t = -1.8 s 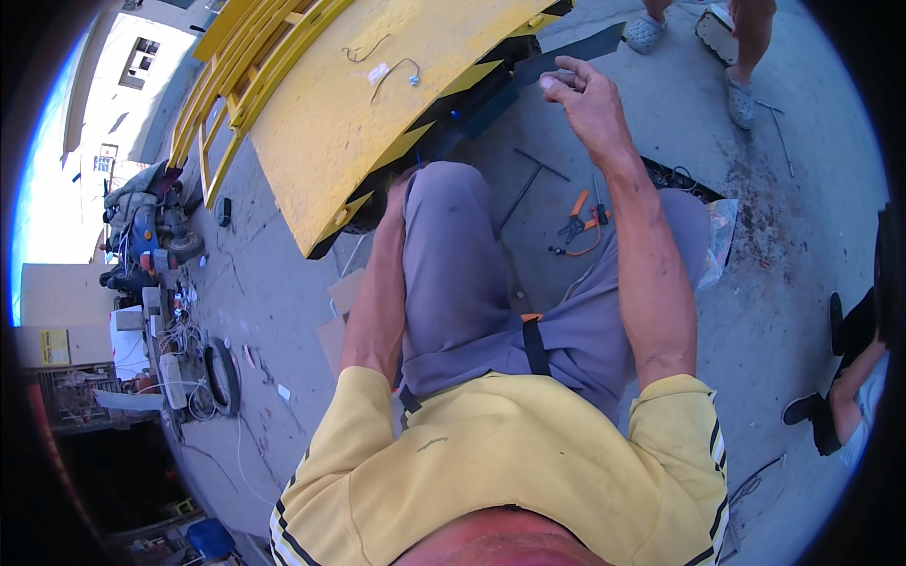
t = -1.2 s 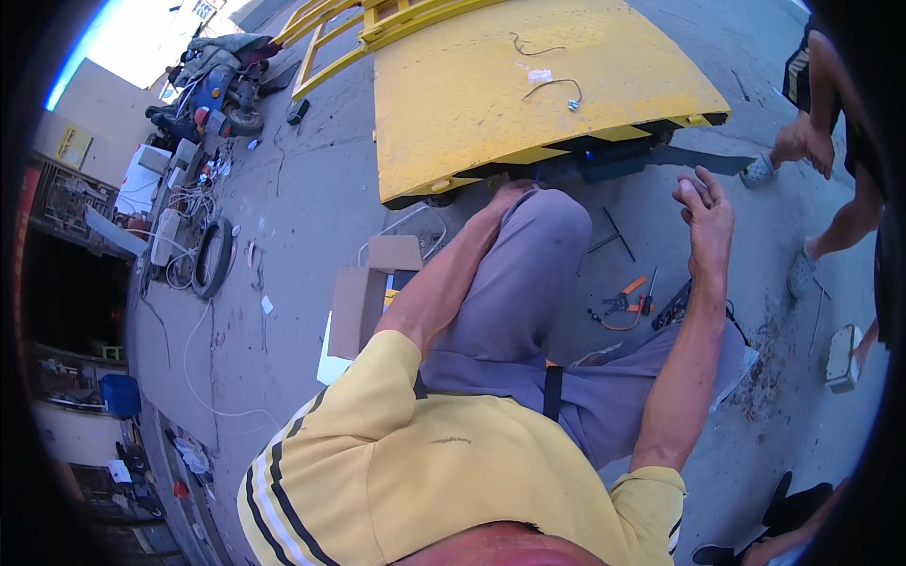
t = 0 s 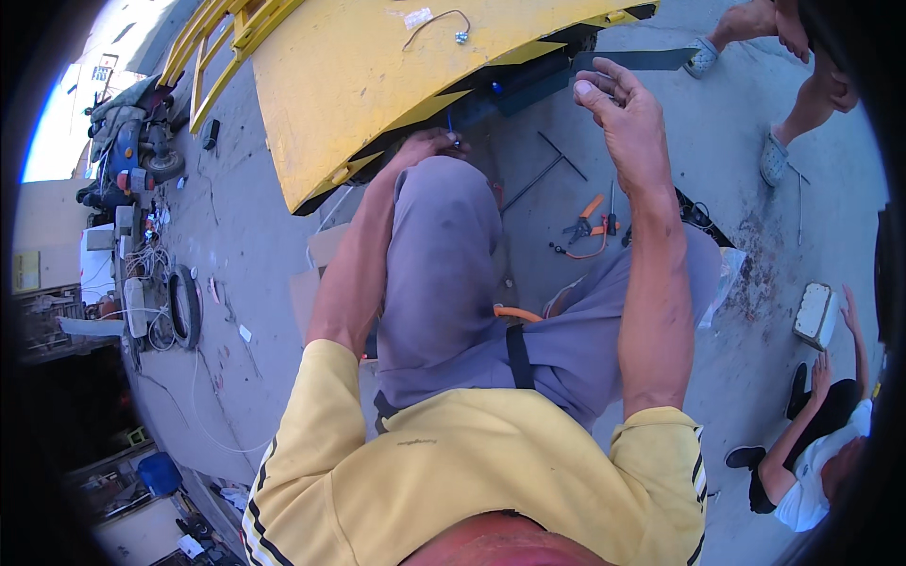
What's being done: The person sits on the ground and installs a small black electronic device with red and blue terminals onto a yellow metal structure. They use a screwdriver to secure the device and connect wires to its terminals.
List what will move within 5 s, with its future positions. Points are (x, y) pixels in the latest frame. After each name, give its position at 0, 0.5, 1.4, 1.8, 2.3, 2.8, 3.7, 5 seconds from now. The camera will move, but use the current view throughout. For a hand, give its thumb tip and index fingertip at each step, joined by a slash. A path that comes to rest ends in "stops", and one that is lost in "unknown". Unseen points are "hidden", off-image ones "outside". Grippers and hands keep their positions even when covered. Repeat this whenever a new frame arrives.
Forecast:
black battery with red and blue terminals: hidden hidden hidden hidden hidden hidden (354, 336) (374, 311)
small silver screw: (457, 141) (463, 138) (473, 131) (467, 133) (459, 135) (465, 129) hidden hidden
thin cigarette: hidden hidden (724, 138) (706, 117) (687, 103) (639, 87) hidden (643, 156)
left hand: (454, 138)/(460, 141) (452, 125)/(455, 126) (464, 129)/(474, 126) (440, 133)/(450, 130) (445, 131)/(457, 123) (456, 127)/(462, 119) (414, 265)/(420, 261) (395, 324)/(350, 313)
right hand: (580, 85)/(594, 64) (650, 82)/(664, 65) (737, 132)/(741, 123) (720, 112)/(721, 101) (701, 99)/(701, 85) (636, 86)/(638, 71) (649, 87)/(644, 73) (648, 147)/(660, 138)

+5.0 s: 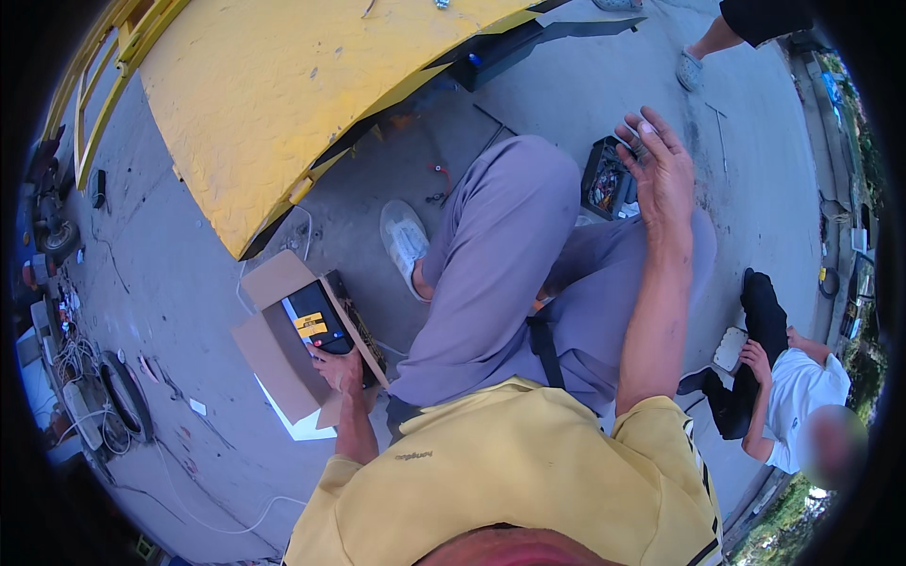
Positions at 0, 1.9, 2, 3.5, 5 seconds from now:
black battery with red and blue terminals: (333, 337) (580, 223) (582, 224) (617, 158) (597, 164)
left hand: (357, 342)/(304, 346) (503, 154)/(497, 164) (510, 154)/(499, 163) (410, 99)/(398, 95) (386, 109)/(380, 97)
right hand: (644, 126)/(642, 113) (572, 178)/(514, 185) (574, 181)/(519, 183) (609, 132)/(568, 119) (606, 145)/(581, 143)

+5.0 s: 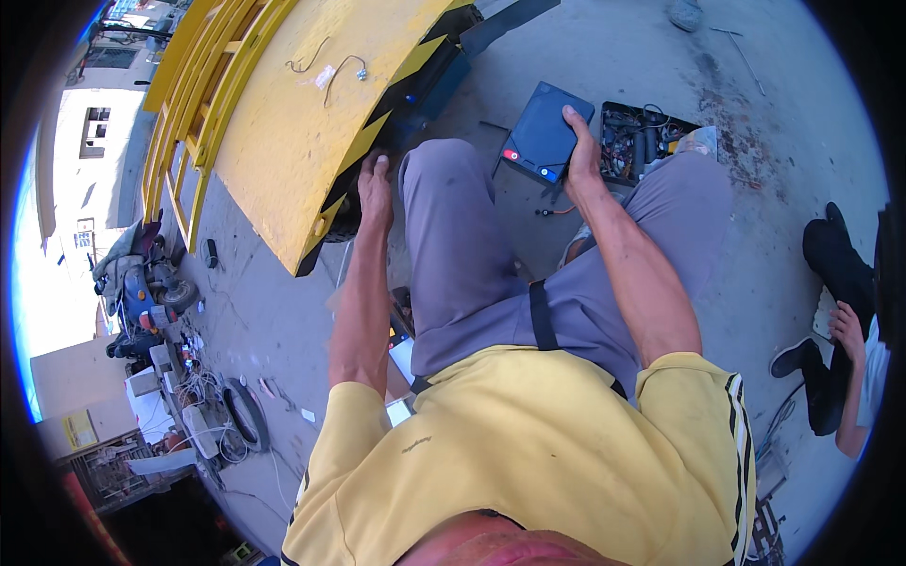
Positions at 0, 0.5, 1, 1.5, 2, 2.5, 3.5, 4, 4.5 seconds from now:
black battery with red and blue terminals: (546, 133) (538, 138) (530, 151) (512, 158) (478, 208) (450, 207) (432, 187) (436, 182) (441, 177)
left hand: (380, 157)/(380, 148) (386, 153)/(391, 149) (395, 148)/(395, 145) (345, 157)/(371, 147) (446, 194)/(411, 135) (414, 214)/(405, 184) (392, 196)/(405, 191) (417, 134)/(420, 127) (413, 145)/(419, 133)
right hand: (568, 111)/(561, 120) (556, 112)/(549, 124) (544, 125)/(547, 141) (513, 116)/(500, 138) (457, 177)/(441, 158) (395, 144)/(405, 111) (439, 167)/(446, 130) unknown

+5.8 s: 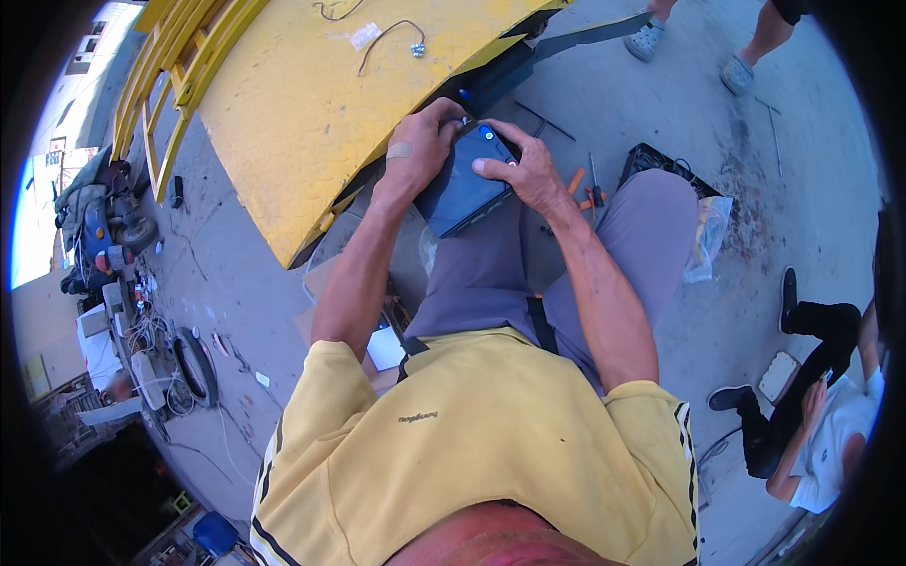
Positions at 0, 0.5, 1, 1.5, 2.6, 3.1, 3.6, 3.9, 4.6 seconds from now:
black battery with red and blue terminals: (466, 181) (467, 178) (468, 177) (489, 187) (526, 192) (518, 190) (502, 192) stops
small silver screw: (464, 120) (465, 116) hidden hidden hidden hidden hidden hidden (470, 179)
left hand: (452, 122)/(456, 113) (454, 122)/(455, 115) (454, 118)/(461, 107) (450, 139)/(459, 125) (448, 105)/(468, 119) (450, 119)/(476, 118) (458, 113)/(487, 109) (456, 113)/(487, 110) (469, 189)/(467, 182)
right hand: (478, 166)/(485, 127) (473, 161)/(484, 122) (477, 158)/(488, 122) (508, 177)/(524, 141) (550, 182)/(562, 154) (541, 178)/(547, 142) (495, 141)/(508, 128) (475, 135)/(481, 119) (485, 134)/(493, 131)

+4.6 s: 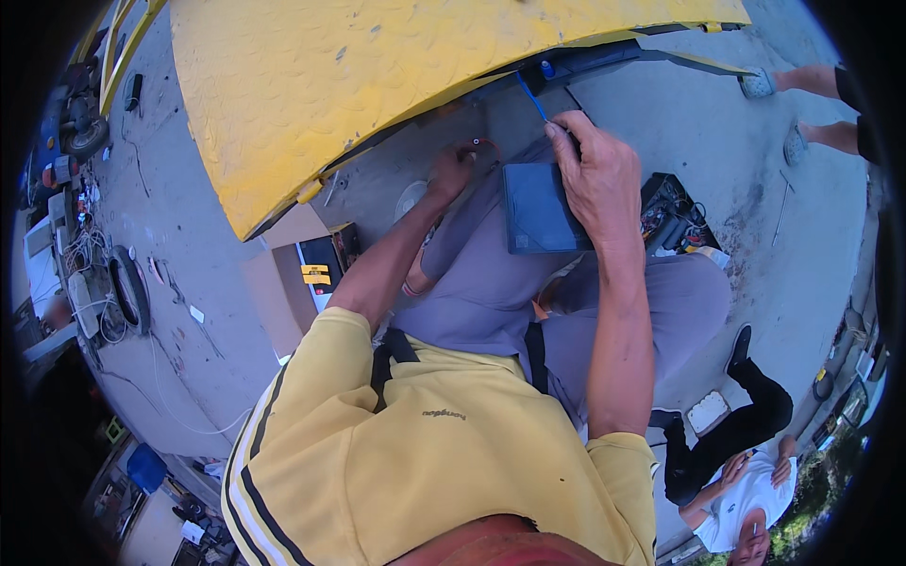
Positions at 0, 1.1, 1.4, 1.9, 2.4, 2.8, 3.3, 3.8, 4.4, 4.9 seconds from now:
black battery with red and blue terminals: (545, 207) (547, 201) (543, 196) (542, 196) (546, 193) (545, 195) (543, 196) (543, 194) (541, 192) (523, 161)
blue wire: (532, 98) (533, 96) (528, 92) (526, 91) (536, 88) (532, 84) (524, 81) (525, 84) (523, 82) hidden
small silver screw: (476, 143) (504, 129) (518, 123) (539, 111) (544, 109) (544, 109) (538, 109) (538, 107) (531, 104) (508, 89)
left hand: (473, 154)/(471, 144) (496, 139)/(494, 135) (511, 128)/(508, 120) (534, 118)/(529, 106) (534, 116)/(538, 101) (533, 117)/(536, 102) (529, 117)/(534, 99) (528, 111)/(531, 98) (523, 110)/(525, 97) (504, 94)/(504, 83)
right hand: (554, 129)/(564, 129) (563, 120)/(563, 119) (556, 114)/(554, 113) (557, 116)/(554, 112) (558, 113)/(557, 110) (557, 116)/(557, 115) (555, 118)/(549, 109) (555, 109)/(549, 115) (580, 158)/(618, 145) (558, 158)/(563, 134)

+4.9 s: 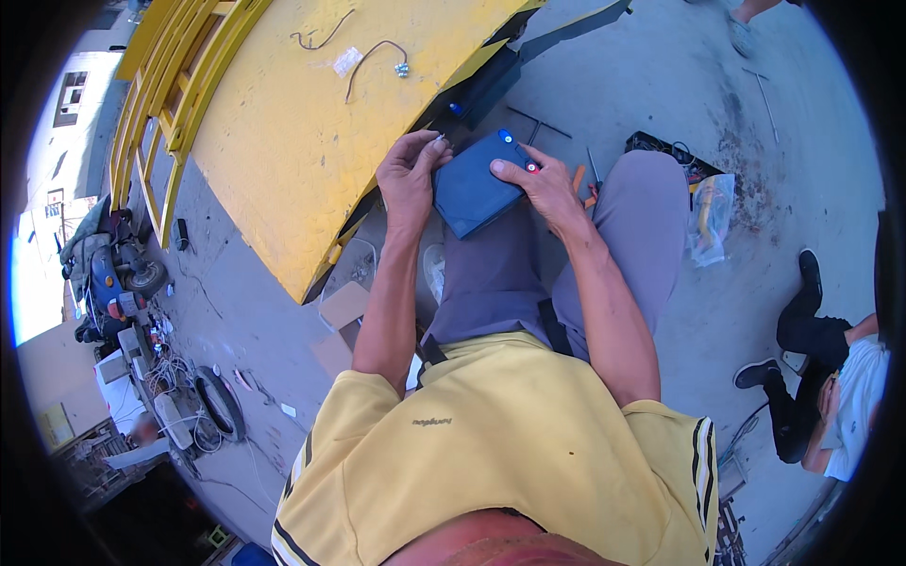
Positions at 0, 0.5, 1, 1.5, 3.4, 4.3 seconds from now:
black battery with red and blue terminals: (481, 183) (464, 185) stops
left hand: (438, 142)/(436, 134) (440, 147)/(441, 138) (449, 132)/(451, 126) (446, 135)/(447, 129) (453, 137)/(452, 132) (453, 135)/(456, 129)
right hand: (496, 166)/(508, 149) (467, 167)/(470, 143) (450, 169)/(453, 143) stops

